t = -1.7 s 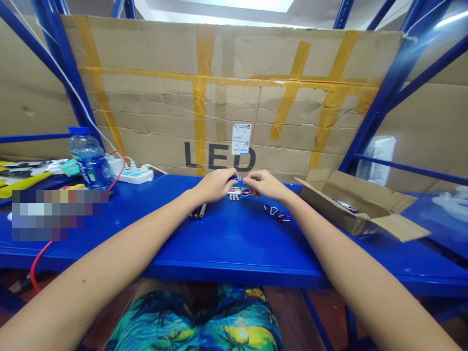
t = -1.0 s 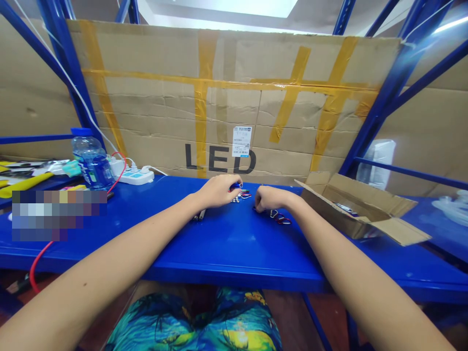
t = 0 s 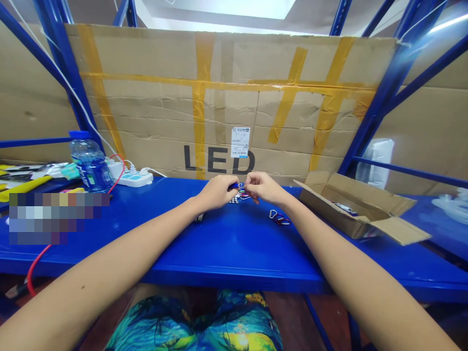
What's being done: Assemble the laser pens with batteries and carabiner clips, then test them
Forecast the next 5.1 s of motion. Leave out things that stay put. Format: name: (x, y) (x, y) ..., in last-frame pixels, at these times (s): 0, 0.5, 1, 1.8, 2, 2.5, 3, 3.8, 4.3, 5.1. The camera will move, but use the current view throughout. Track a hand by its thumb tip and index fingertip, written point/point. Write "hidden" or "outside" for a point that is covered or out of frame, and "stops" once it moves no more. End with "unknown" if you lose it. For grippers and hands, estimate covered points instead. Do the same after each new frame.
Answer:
blue pen's end cap with carabiner: (244, 189) (244, 183) (249, 181) hidden hidden hidden hidden hidden hidden hidden
left hand: (235, 189)/(237, 191) (237, 188)/(239, 186) (233, 183)/(233, 180) (215, 150)/(234, 165) (212, 150)/(234, 167) (215, 153)/(237, 171) stops
right hand: (245, 189)/(248, 188) (248, 188)/(247, 190) (252, 180)/(250, 181) (241, 188)/(244, 190) (242, 187)/(244, 189) (240, 189)/(241, 192) (240, 189)/(241, 190) (241, 188)/(241, 192) (241, 189)/(239, 191) (242, 183)/(243, 188)

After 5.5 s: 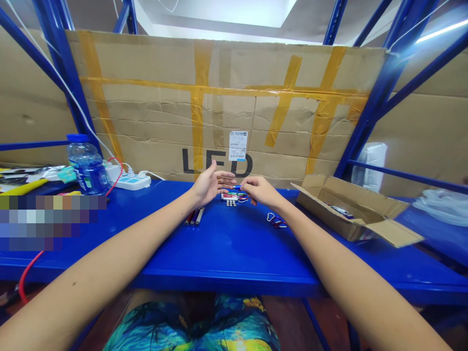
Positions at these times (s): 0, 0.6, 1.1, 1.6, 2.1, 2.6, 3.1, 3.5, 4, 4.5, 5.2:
left hand: (216, 158)/(236, 177) (219, 160)/(236, 177) (233, 185)/(235, 183) (226, 187)/(227, 186) (223, 190)/(226, 189) (223, 190)/(225, 190) (225, 189)/(228, 190) (227, 189)/(229, 190) (221, 189)/(223, 191) (202, 204)/(203, 206) (204, 207)/(209, 210)
right hand: (241, 187)/(242, 192) (239, 189)/(243, 194) (242, 192)/(240, 190) (244, 187)/(237, 189) (246, 192)/(234, 188) (248, 192)/(234, 191) (248, 193)/(235, 191) (249, 192)/(236, 190) (251, 187)/(242, 189) (212, 215)/(200, 217) (205, 217)/(206, 216)

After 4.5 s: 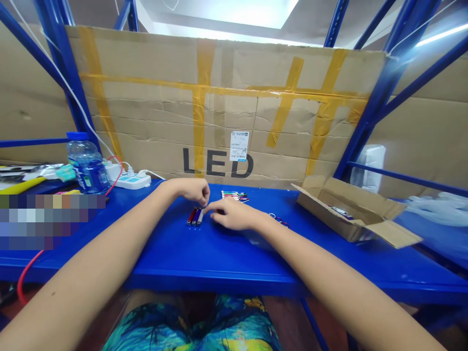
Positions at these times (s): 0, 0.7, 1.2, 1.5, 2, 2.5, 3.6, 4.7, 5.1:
silver laser pen: (200, 215) (204, 212) (201, 217) (222, 207) (254, 193) (249, 197) (239, 199) stops
left hand: (203, 204)/(204, 206) (205, 207)/(210, 210) (205, 207)/(209, 209) (209, 206)/(209, 209) (225, 201)/(228, 202) (228, 203)/(228, 205) (222, 210)/(224, 210) (230, 205)/(229, 207) (227, 211)/(228, 212)
right hand: (214, 215)/(201, 217) (206, 217)/(207, 216) (206, 216)/(201, 213) (204, 221)/(207, 223) (255, 198)/(256, 192) (248, 203)/(250, 198) (240, 208)/(239, 206) (247, 201)/(241, 200) (245, 205)/(240, 204)

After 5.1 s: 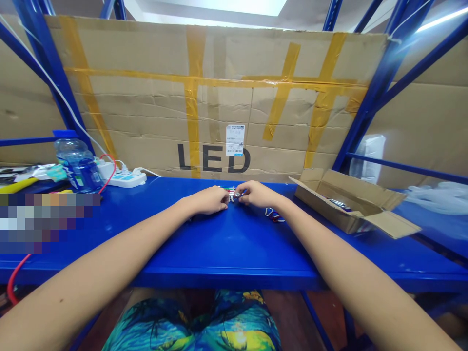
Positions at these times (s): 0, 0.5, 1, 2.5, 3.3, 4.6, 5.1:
silver laser pen: (238, 194) (239, 192) (239, 192) (237, 190) (231, 184) (217, 178) (229, 184)
silver pen's end cap with carabiner: hidden hidden hidden hidden hidden (230, 198) (237, 183)
stack of button batteries: (227, 199) (234, 190) (234, 191) (234, 189) hidden hidden hidden
left hand: (224, 207)/(225, 208) (231, 189)/(235, 190) (236, 190)/(240, 195) (231, 186)/(235, 188) (235, 186)/(235, 183) (211, 153)/(224, 171) (233, 184)/(234, 188)
right hand: (242, 200)/(237, 200) (240, 200)/(236, 198) (238, 199)/(235, 197) (237, 200)/(234, 198) (229, 193)/(229, 193) (230, 200)/(228, 202) (236, 180)/(239, 180)

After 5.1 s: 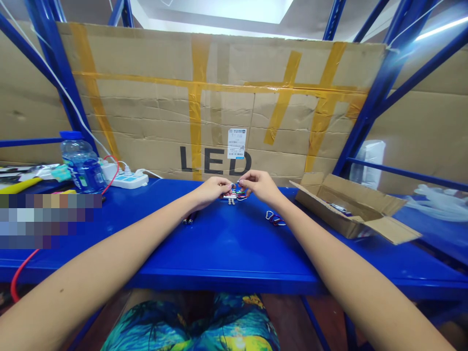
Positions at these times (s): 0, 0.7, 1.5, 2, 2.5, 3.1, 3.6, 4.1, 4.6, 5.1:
silver laser pen: (230, 187) (229, 189) (230, 188) (231, 185) (230, 192) (250, 178) (246, 181) (236, 188) (237, 190) (239, 191)
left hand: (234, 187)/(235, 191) (234, 191)/(236, 193) (232, 189)/(234, 194) (236, 187)/(235, 187) (234, 195)/(232, 197) (247, 213)/(251, 210) (252, 217)/(254, 218) (231, 191)/(229, 187) (231, 189)/(234, 189) (234, 188)/(232, 188)
right hand: (238, 182)/(240, 183) (233, 188)/(239, 194) (238, 188)/(238, 191) (237, 183)/(237, 181) (234, 196)/(230, 193) (249, 183)/(247, 179) (244, 187)/(243, 184) (235, 195)/(231, 193) (235, 192)/(232, 197) (236, 193)/(228, 192)

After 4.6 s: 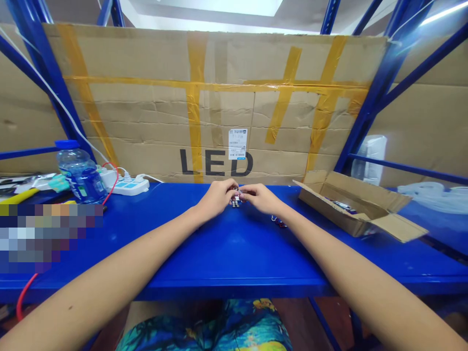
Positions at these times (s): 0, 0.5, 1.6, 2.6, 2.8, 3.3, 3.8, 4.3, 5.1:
left hand: (235, 192)/(239, 192) (239, 191)/(237, 191) (246, 191)/(244, 194) (244, 197)/(243, 197) (243, 199)/(243, 199) (243, 197)/(243, 199) (242, 199)/(243, 201) (245, 197)/(245, 200) (245, 196)/(246, 198)
right hand: (240, 195)/(237, 200) (241, 196)/(233, 195) (247, 193)/(243, 201) (246, 197)/(245, 200) (245, 199)/(246, 205) (244, 200)/(251, 199) (247, 198)/(249, 207) (242, 200)/(248, 200) (243, 199)/(250, 199)

